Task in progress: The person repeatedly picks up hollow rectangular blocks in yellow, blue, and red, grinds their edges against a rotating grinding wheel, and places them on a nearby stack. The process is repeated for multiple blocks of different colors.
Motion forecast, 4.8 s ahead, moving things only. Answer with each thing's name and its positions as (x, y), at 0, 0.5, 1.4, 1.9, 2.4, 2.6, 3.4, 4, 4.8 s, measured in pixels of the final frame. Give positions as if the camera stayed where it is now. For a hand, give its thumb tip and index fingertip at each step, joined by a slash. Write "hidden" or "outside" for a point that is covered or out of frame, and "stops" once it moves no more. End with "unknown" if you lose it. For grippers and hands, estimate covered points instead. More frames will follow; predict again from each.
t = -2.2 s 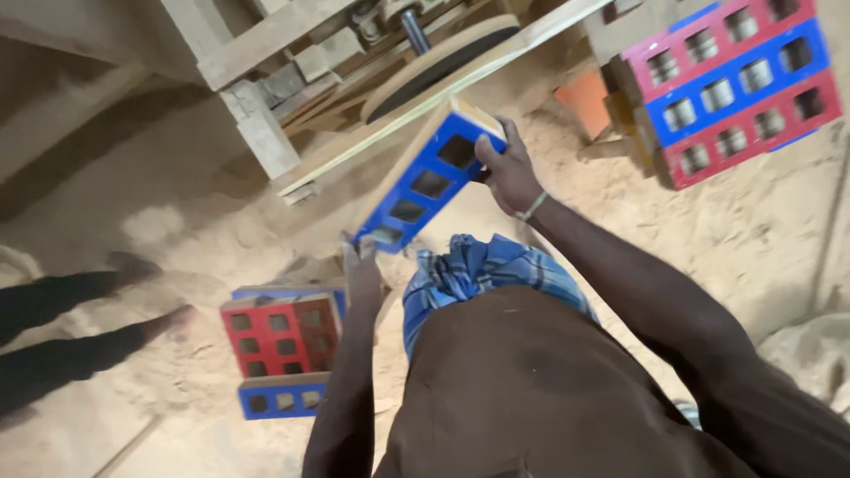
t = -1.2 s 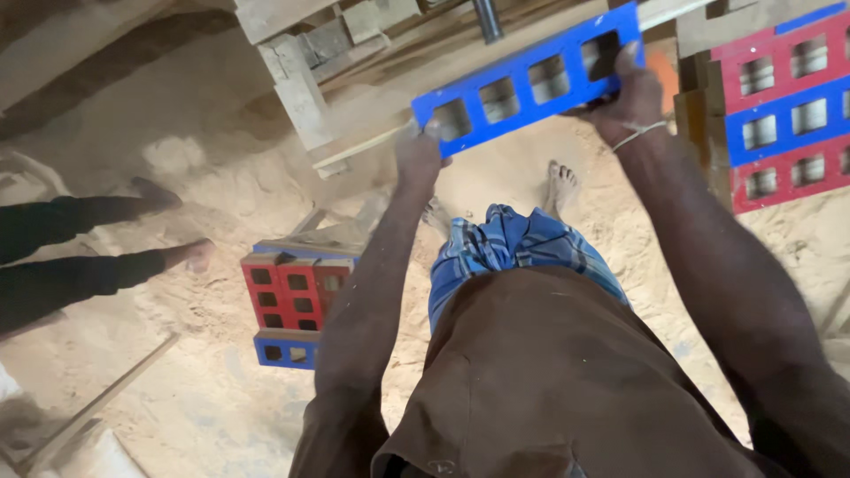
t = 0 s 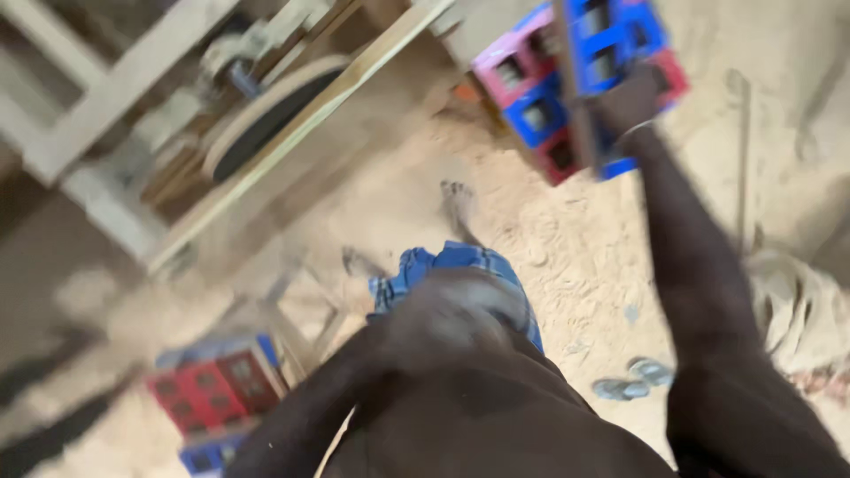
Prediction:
blue block with four square holes: (598, 66) hidden hidden (687, 5) stops
blue block with four square holes: (216, 454) (216, 454) (234, 265) (299, 178) (294, 180) (291, 176) (309, 193) (309, 135) (363, 74)
left hand: (473, 321)/(479, 305) (308, 300)/(310, 282) (254, 304)/(219, 300) (257, 139)/(270, 144) (258, 136)/(269, 142) (264, 127)/(274, 139) (286, 237)/(270, 224) (251, 198)/(262, 199) (312, 129)/(306, 125)

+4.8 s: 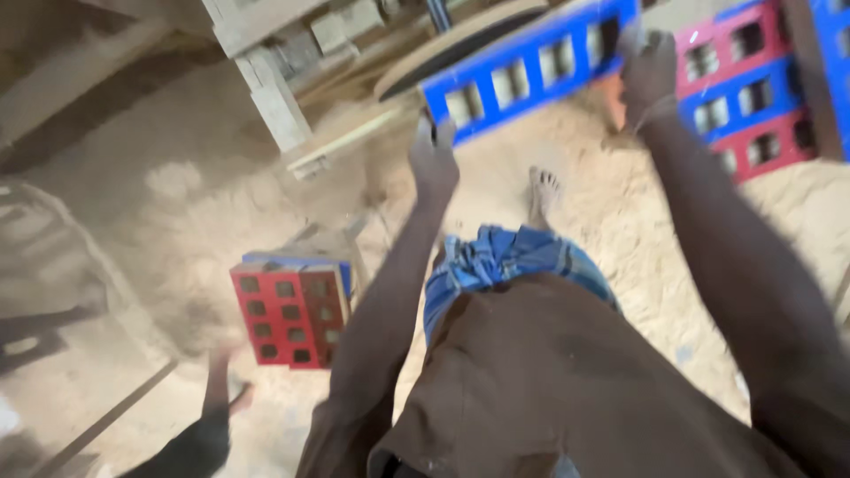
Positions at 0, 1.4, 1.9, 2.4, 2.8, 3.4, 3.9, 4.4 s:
blue block with four square holes: (531, 70) (456, 144) (447, 156) (425, 112) (466, 83) (551, 87) (692, 140) (800, 119)
left hand: (450, 113)/(441, 108) (416, 98)/(419, 102) (374, 204)/(364, 194) (347, 154)/(356, 158) (386, 127)/(390, 132) (457, 132)/(450, 118) (589, 239)/(590, 198) (570, 231)/(559, 205)
right hand: (608, 45)/(625, 35) (440, 82)/(440, 89) (510, 103)/(509, 89) (518, 68)/(499, 76) (561, 32)/(543, 39) (650, 46)/(614, 55) (731, 131)/(705, 130) (748, 143)/outside

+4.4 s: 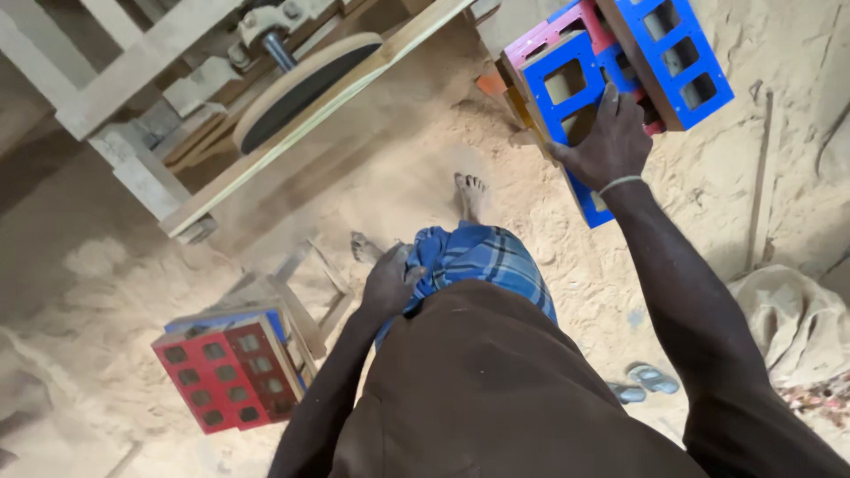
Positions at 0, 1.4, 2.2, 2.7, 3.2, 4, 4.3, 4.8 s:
blue block with four square holes: (579, 122) (159, 393) hidden hidden hidden hidden hidden hidden
dark red block with four square holes: (263, 372) (287, 394) (326, 370) (303, 238) (325, 187) (346, 179) (333, 168) (298, 201)
left hand: (425, 268)/(413, 244) (222, 409)/(209, 419) (288, 418)/(269, 405) (216, 339)/(200, 330) (204, 182)/(219, 180) (207, 167)/(223, 171) (201, 169)/(218, 173) (202, 286)/(193, 277)
right hand: (548, 152)/(611, 86) (174, 372)/(188, 370) (240, 383)/(239, 359) (224, 280)/(213, 264) (212, 141)/(236, 154) (224, 128)/(246, 143) (204, 140)/(221, 152) (267, 171)/(276, 150)

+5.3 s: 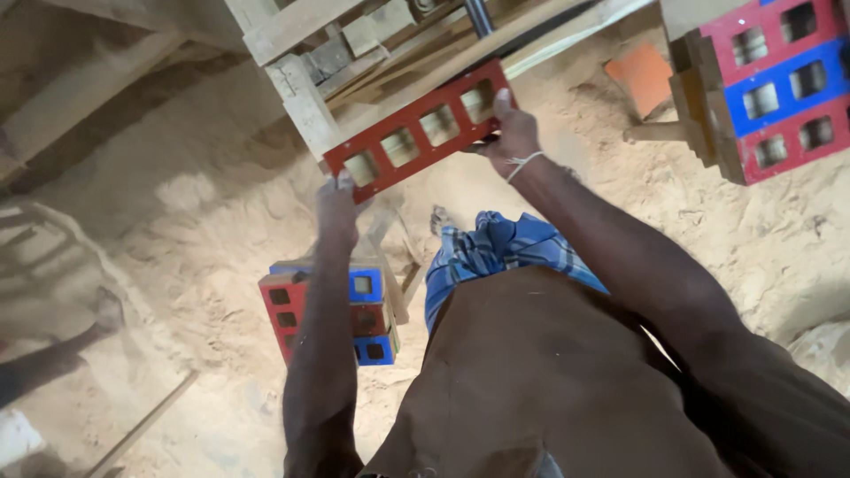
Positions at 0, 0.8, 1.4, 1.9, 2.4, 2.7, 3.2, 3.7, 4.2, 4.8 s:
dark red block with four square holes: (420, 131) (508, 80) (450, 175) (439, 162) (469, 147) (448, 148) (411, 134) (454, 109) (515, 60) (658, 127)
left hand: (345, 177)/(355, 179) (428, 120)/(429, 122) (405, 150)/(397, 142) (401, 114)/(405, 122) (433, 105)/(426, 96) (403, 193)/(375, 176) (339, 173)/(348, 174) (380, 150)/(382, 148) (434, 117)/(428, 107) (569, 211)/(558, 174)
right hand: (502, 92)/(484, 96) (599, 30)/(580, 36) (438, 128)/(441, 118) (424, 89)/(423, 108) (457, 89)/(466, 80) (478, 140)/(487, 99) (487, 93)/(469, 102) (545, 62)/(524, 63) (615, 15)/(585, 18) (661, 150)/(649, 119)

